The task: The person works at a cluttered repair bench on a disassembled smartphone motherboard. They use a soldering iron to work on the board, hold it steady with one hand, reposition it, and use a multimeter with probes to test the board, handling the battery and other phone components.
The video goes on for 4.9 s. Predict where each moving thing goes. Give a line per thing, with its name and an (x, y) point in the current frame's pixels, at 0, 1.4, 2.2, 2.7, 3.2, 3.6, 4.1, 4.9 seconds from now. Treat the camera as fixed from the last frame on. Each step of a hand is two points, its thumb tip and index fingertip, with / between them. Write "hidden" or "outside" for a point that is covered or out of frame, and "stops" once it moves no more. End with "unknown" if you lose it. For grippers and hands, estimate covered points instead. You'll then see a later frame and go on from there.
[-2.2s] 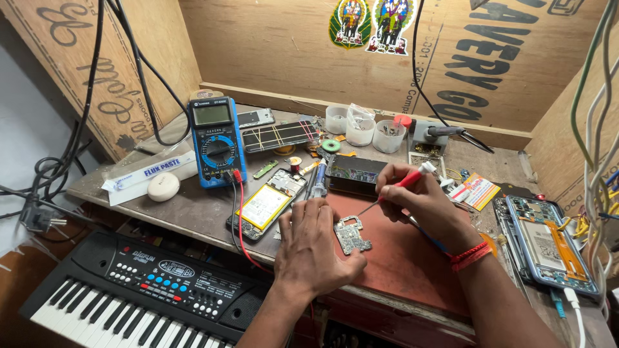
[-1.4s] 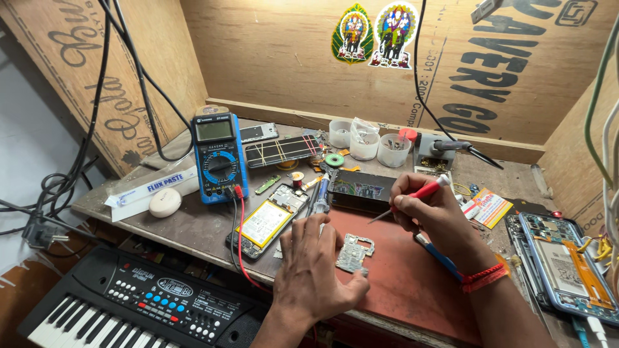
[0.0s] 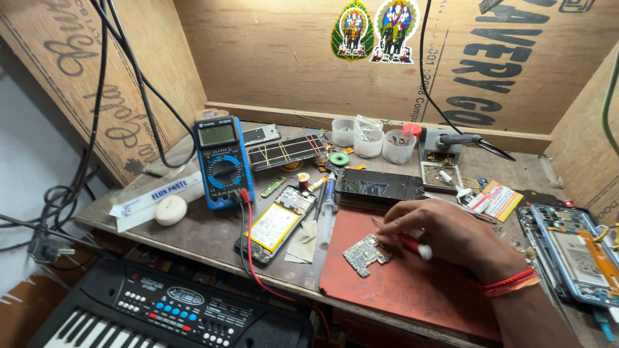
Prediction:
red-handled precision screwdriver: (403, 239) (413, 259) (407, 251) stops
blue-handled cleaning brush: (456, 254) (456, 254) (456, 254) (452, 249) (459, 247) (485, 215) (429, 225) (405, 211)
left hand: (373, 332)/(354, 299) (380, 316)/(360, 286) (370, 270)/(354, 233) (370, 271)/(357, 230) (373, 276)/(365, 227) (371, 282)/(368, 221) (358, 275)/(352, 228) (359, 285)/(354, 246)
right hand: (392, 240)/(374, 236) (393, 244)/(384, 240) (439, 166)/(439, 168) (452, 265)/(455, 243) (458, 245)/(469, 239) (491, 195)/(473, 173) (426, 210)/(410, 207) (393, 215)/(388, 210)

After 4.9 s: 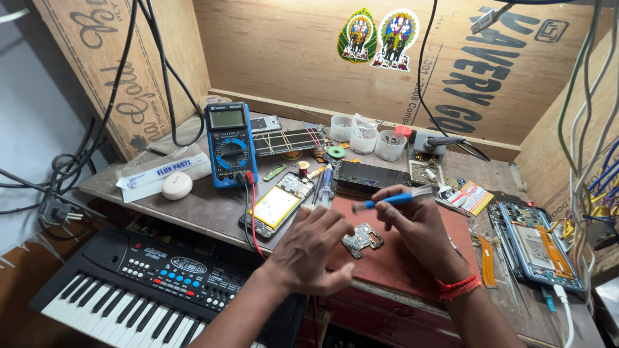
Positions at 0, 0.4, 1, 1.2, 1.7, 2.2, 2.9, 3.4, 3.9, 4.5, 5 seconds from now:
blue-handled cleaning brush: (395, 200) (387, 200) (386, 201) (382, 205) (389, 202) (384, 201) (392, 200) stops
left hand: (347, 267)/(344, 232) (348, 288)/(354, 239) (349, 285)/(352, 242) stops
right hand: (381, 207)/(377, 203) (372, 207)/(373, 209) (372, 206)/(374, 208) (366, 214)/(365, 215) (373, 206)/(374, 209) (371, 208)/(374, 211) (378, 200)/(379, 203) (379, 201)/(383, 203) (378, 202)/(381, 206) stops

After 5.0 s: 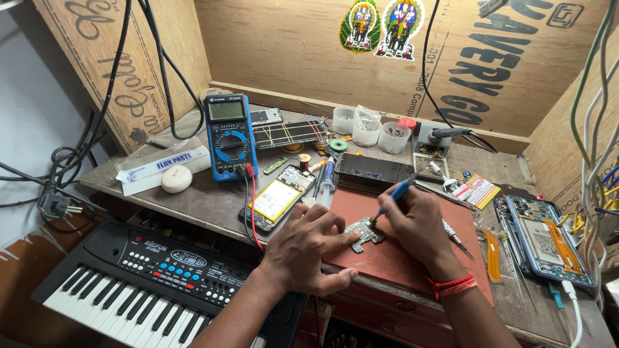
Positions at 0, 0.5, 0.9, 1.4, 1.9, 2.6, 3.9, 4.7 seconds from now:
blue-handled cleaning brush: (395, 196) (404, 193) (397, 196) (407, 193) (402, 193) (389, 209) (387, 215) (391, 210)
left hand: (353, 277)/(355, 237) (354, 277)/(354, 237) (354, 277)/(355, 237) (354, 277)/(354, 237) (349, 269)/(345, 225) (348, 274)/(346, 244) stops
right hand: (381, 196)/(382, 200) (389, 194)/(391, 202) (384, 198)/(388, 205) (393, 195)/(393, 202) (384, 196)/(383, 197) (372, 215)/(371, 215) (369, 222)/(364, 218) (374, 214)/(373, 219)

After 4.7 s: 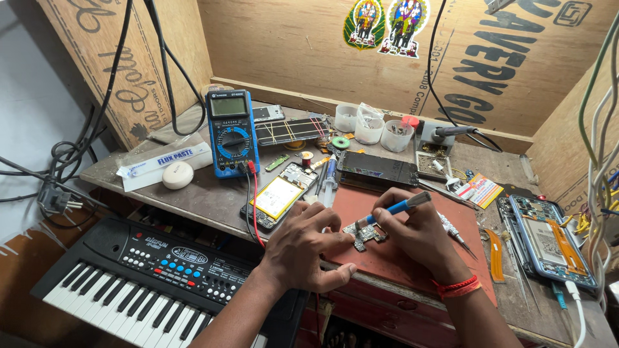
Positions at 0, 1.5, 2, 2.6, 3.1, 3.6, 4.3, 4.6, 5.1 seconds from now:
blue-handled cleaning brush: (393, 209) (392, 203) (393, 204) (401, 199) (396, 201) (400, 200) stops
right hand: (376, 212)/(375, 217) (375, 207)/(377, 209) (376, 203)/(378, 210) (387, 194)/(388, 204) (381, 199)/(383, 206) (386, 197)/(385, 203) (383, 201)/(387, 211) (387, 200)/(390, 209) (391, 196)/(393, 205)

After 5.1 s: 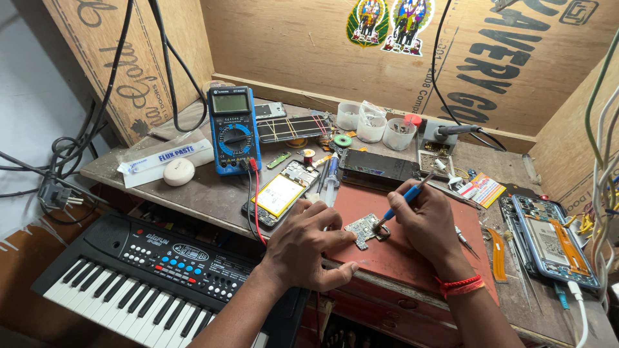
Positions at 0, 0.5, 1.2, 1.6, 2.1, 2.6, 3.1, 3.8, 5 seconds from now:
blue-handled cleaning brush: (403, 199) (404, 200) (406, 201) (408, 202) (407, 196) (387, 209) (387, 211) (393, 209) (395, 202)
left hand: (352, 270)/(349, 241) (351, 270)/(349, 240) (350, 270)/(349, 240) (351, 270)/(348, 240) (350, 267)/(349, 230) (346, 259)/(348, 198) (348, 261)/(348, 197) (348, 262)/(346, 202) (349, 264)/(348, 208)
right hand: (393, 195)/(395, 204) (392, 197)/(395, 207) (392, 197)/(395, 207) (397, 194)/(402, 206) (393, 194)/(392, 197) (376, 213)/(372, 215) (375, 213)/(373, 218) (379, 209)/(378, 219) (383, 200)/(385, 206)

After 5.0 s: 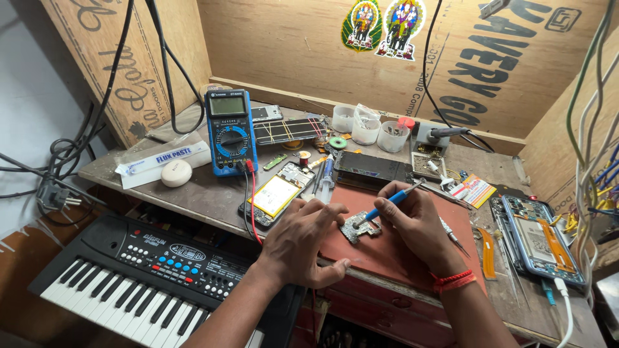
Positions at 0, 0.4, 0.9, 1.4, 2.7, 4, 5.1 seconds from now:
blue-handled cleaning brush: (389, 203) (387, 199) (394, 188) (381, 199) (391, 199) (385, 205) (389, 207)
left hand: (344, 263)/(343, 209) (346, 259)/(344, 214) (348, 258)/(342, 217) (349, 262)/(344, 220) (350, 262)/(346, 220) (346, 261)/(345, 233) (346, 260)/(344, 234)
right hand: (377, 201)/(380, 207) (375, 204)/(376, 204) (391, 183)/(385, 193) (375, 199)/(371, 207) (384, 199)/(379, 206) (373, 208)/(376, 213) (377, 210)/(384, 220)

